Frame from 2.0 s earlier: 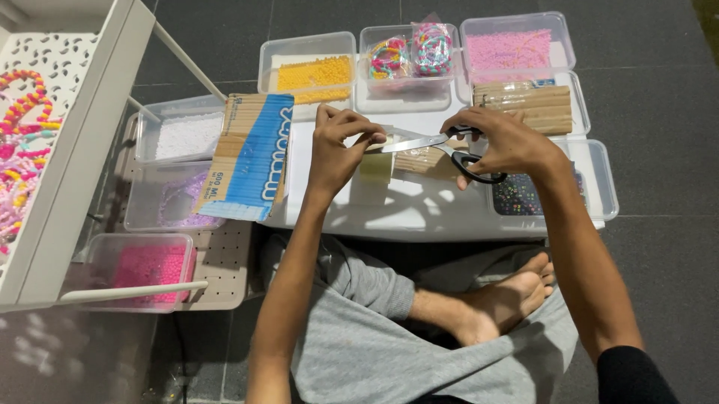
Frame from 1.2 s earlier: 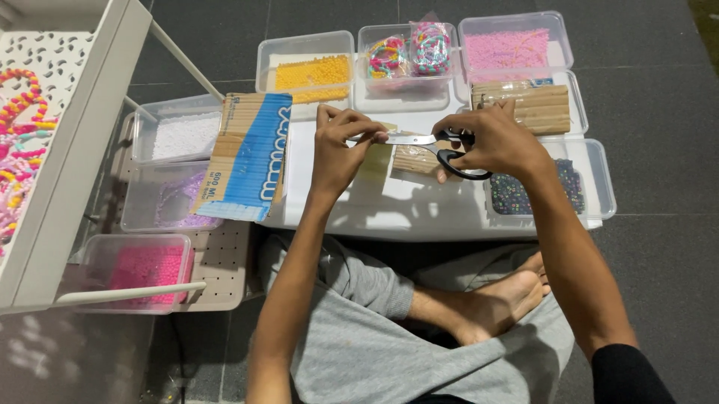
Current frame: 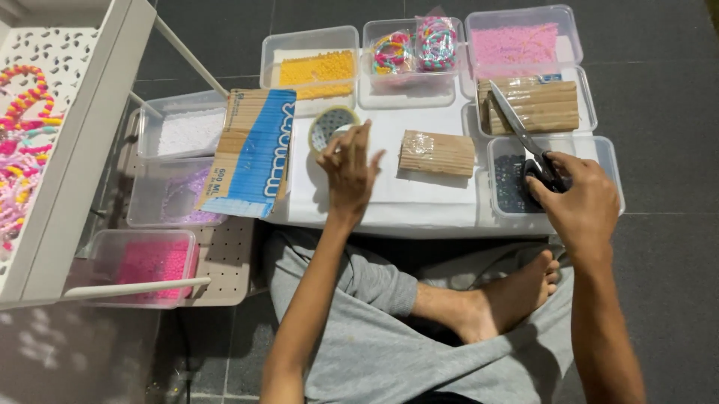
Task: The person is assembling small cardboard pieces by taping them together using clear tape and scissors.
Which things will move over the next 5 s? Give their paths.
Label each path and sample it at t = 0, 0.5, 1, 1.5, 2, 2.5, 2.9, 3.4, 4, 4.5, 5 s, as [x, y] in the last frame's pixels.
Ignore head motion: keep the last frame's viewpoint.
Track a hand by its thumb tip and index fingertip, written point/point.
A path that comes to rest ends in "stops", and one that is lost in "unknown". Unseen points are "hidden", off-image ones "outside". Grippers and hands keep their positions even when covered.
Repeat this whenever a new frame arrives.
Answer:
roll of clear tape: [334, 132] [347, 142] stops
left hand: [384, 152]/[366, 124] [413, 158]/[418, 146] [418, 148]/[431, 142] [420, 148]/[414, 133] [430, 170]/[394, 126] [429, 172]/[397, 126] [431, 173]/[401, 128] [430, 176]/[403, 132] [428, 178]/[401, 133] [427, 177]/[403, 148] [419, 175]/[404, 146]
right hand: [532, 179]/[550, 156] [439, 164]/[449, 144] [439, 142]/[443, 144] [460, 119]/[463, 121] [433, 122]/[437, 121] [425, 131]/[430, 129] [424, 133]/[431, 128] [424, 138]/[429, 131] [421, 146]/[423, 140] [422, 146]/[421, 127] [417, 139]/[415, 138]

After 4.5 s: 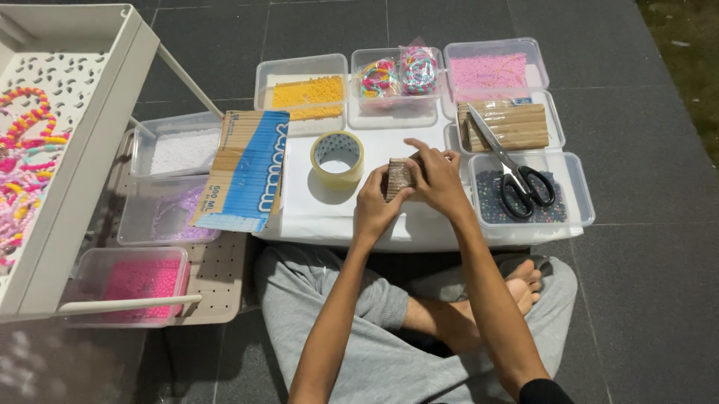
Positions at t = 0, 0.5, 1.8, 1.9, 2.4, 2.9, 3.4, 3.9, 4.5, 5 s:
roll of clear tape: [337, 159] [337, 159] [337, 159] [337, 159] [337, 159] [336, 155] [344, 165] [354, 166] stops
left hand: [413, 191]/[390, 164] [405, 189]/[391, 163] [384, 169]/[386, 163] [384, 170]/[383, 163] [391, 175]/[385, 168] [360, 172]/[354, 154] [338, 165]/[334, 162] [365, 162]/[353, 140] [366, 158]/[362, 159] [361, 153]/[358, 162]
right hand: [407, 163]/[406, 144] [403, 156]/[400, 155] [396, 147]/[404, 168] [394, 148]/[401, 167] [394, 152]/[396, 156] [392, 153]/[396, 156] [396, 151]/[395, 150] [358, 191]/[362, 188] [355, 198]/[363, 197] [358, 195]/[367, 198]

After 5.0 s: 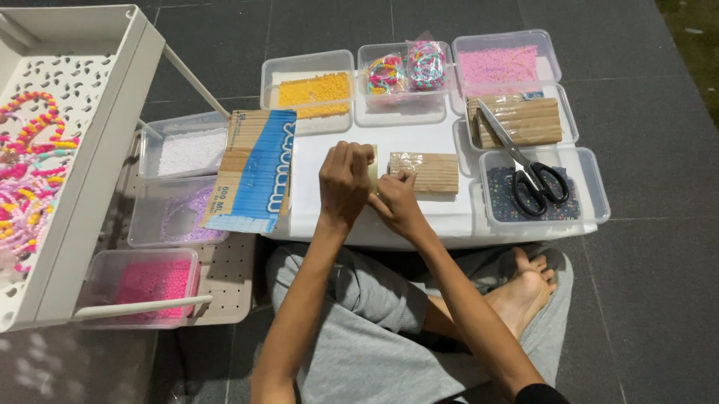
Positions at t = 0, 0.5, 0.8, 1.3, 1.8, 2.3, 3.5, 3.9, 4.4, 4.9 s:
left hand: [370, 152]/[367, 161] [365, 156]/[367, 154] [365, 155]/[358, 152] [365, 151]/[357, 153] [368, 154]/[363, 160] [371, 161]/[371, 164] [355, 159]/[355, 165] [363, 165]/[358, 166] [362, 167]/[358, 178] [373, 174]/[368, 169]

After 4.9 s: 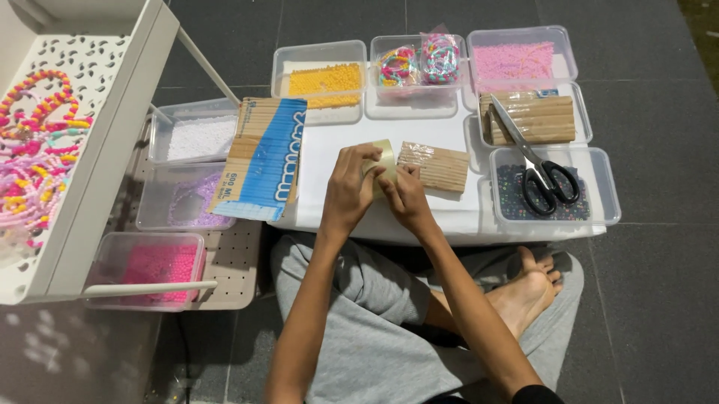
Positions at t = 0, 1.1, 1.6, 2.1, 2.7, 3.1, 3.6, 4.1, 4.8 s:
black-handled scissors: [532, 158] [532, 158] [532, 158] [532, 158] [532, 158] [532, 155] [535, 160] [476, 179] [452, 170]
roll of clear tape: [380, 164] [380, 167] [380, 167] [382, 164] [384, 166] [384, 168] [388, 168] [384, 169] [388, 178]
left hand: [383, 167]/[378, 161] [390, 156]/[369, 115] [391, 159]/[384, 151] [389, 160]/[391, 153] [389, 156]/[392, 148] [388, 161]/[390, 156] [394, 161]/[393, 152] [392, 157]/[392, 149] [400, 160]/[396, 156]
right hand: [380, 180]/[380, 186] [380, 181]/[384, 189] [380, 184]/[383, 190] [379, 179]/[384, 186] [476, 168]/[481, 156] [534, 189]/[549, 169] [531, 195]/[559, 155] [464, 225]/[485, 167] [472, 199]/[472, 151]

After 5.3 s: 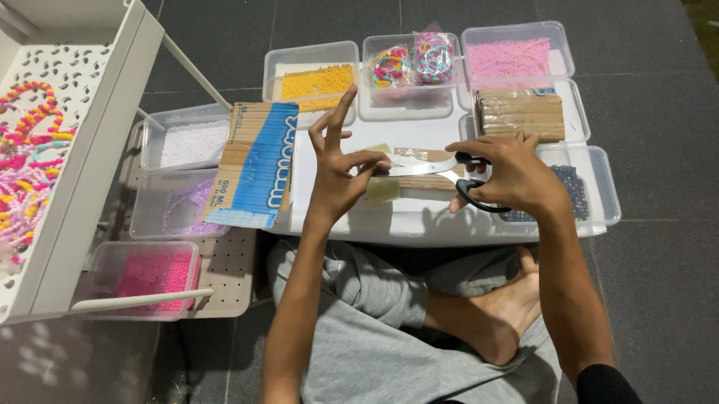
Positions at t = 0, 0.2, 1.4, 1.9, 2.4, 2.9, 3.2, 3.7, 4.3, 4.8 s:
black-handled scissors: [440, 169] [447, 167] [427, 169] [424, 157] [500, 137] [537, 144] [524, 150] stops
roll of clear tape: [382, 180] [382, 185] [379, 184] [368, 185] [356, 192] [337, 158] [340, 159] [349, 152] [349, 158] [349, 158]
left hand: [392, 161]/[389, 162] [392, 161]/[389, 162] [393, 152]/[389, 154] [342, 129]/[344, 132] [377, 175]/[315, 147] [352, 148]/[325, 139] [380, 153]/[367, 142] [384, 144]/[387, 131] [426, 190]/[426, 175] [405, 175]/[413, 160]
right hand: [461, 199]/[450, 149] [479, 192]/[455, 147] [429, 213]/[440, 160] [451, 181]/[451, 158] [482, 161]/[507, 143] [520, 180]/[543, 163] [515, 188]/[540, 159] [508, 187]/[533, 160] [433, 181]/[436, 177] [449, 174]/[448, 178]

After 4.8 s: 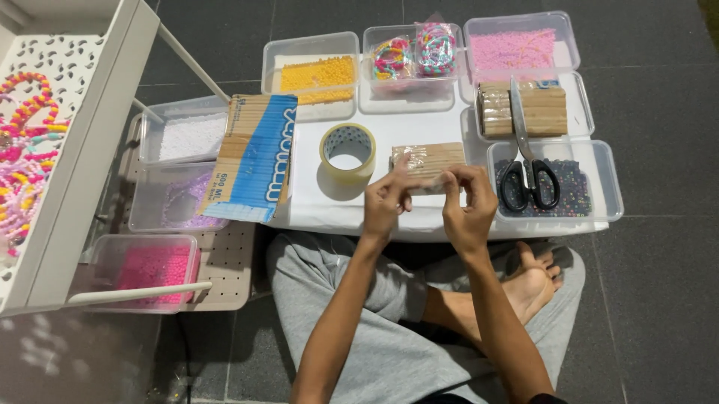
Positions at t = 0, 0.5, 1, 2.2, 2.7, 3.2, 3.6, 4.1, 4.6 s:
left hand: [405, 171]/[413, 155] [395, 177]/[397, 153] [411, 182]/[411, 160] [410, 176]/[409, 162] [410, 174]/[406, 163] [404, 173]/[399, 160] [410, 177]/[403, 153] [403, 174]/[396, 149] [389, 176]/[396, 181]
right hand: [449, 170]/[448, 175] [452, 165]/[458, 169] [436, 169]/[441, 170] [420, 168]/[432, 154] [413, 172]/[408, 167] [414, 169]/[409, 161] [414, 173]/[410, 160] [423, 163]/[414, 160] [424, 171]/[405, 165]

